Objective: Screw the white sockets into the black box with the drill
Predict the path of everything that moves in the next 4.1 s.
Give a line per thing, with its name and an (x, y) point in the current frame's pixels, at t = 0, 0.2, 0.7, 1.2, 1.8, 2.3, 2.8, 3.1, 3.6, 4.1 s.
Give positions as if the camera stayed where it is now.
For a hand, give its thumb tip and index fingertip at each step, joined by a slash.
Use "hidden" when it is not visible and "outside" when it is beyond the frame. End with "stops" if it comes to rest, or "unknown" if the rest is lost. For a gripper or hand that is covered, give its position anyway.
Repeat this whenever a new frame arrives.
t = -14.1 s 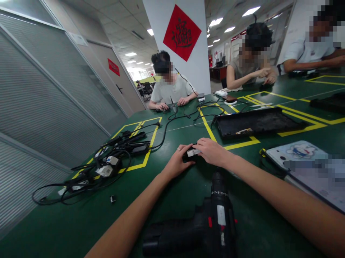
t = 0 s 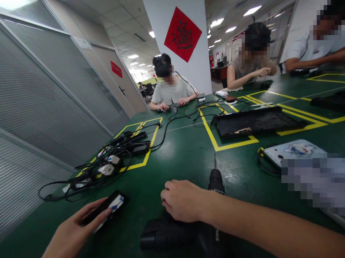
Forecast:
black box: (107, 210) (143, 181) (196, 149) (199, 148) (199, 149) (198, 150) (196, 152) (195, 153) (193, 155) (193, 155)
white socket: (102, 221) (139, 188) (194, 150) (194, 150) (194, 151) (193, 152) (191, 154) (191, 154) (188, 157) (188, 157)
white socket with blue mark: (116, 203) (151, 177) hidden hidden hidden hidden hidden (201, 153) stops
left hand: (104, 209)/(106, 199) (146, 180)/(146, 171) (204, 153)/(203, 143) (202, 155)/(200, 143) (201, 154)/(201, 143) (200, 155)/(200, 143) (198, 158)/(197, 145) (188, 153)/(188, 142) outside/(195, 204) outside/(196, 218)
right hand: (163, 204)/(167, 201) (162, 199)/(165, 197) (199, 143)/(199, 141) (199, 149)/(198, 144) (199, 148)/(198, 142) (199, 149)/(198, 142) (198, 151)/(196, 146) (198, 145)/(197, 147) (201, 138)/(198, 135) (230, 146)/(239, 144)

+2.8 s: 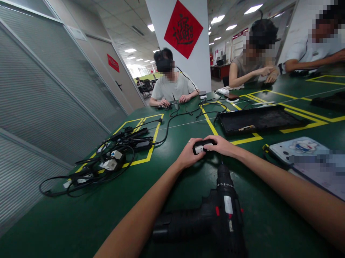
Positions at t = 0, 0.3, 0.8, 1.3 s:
left hand: (205, 153)/(204, 141) (196, 148)/(195, 138) (207, 249)/(207, 197) (198, 248)/(209, 210)
right hand: (205, 147)/(203, 142) (206, 140)/(204, 143) (210, 133)/(207, 130) (247, 139)/(255, 137)

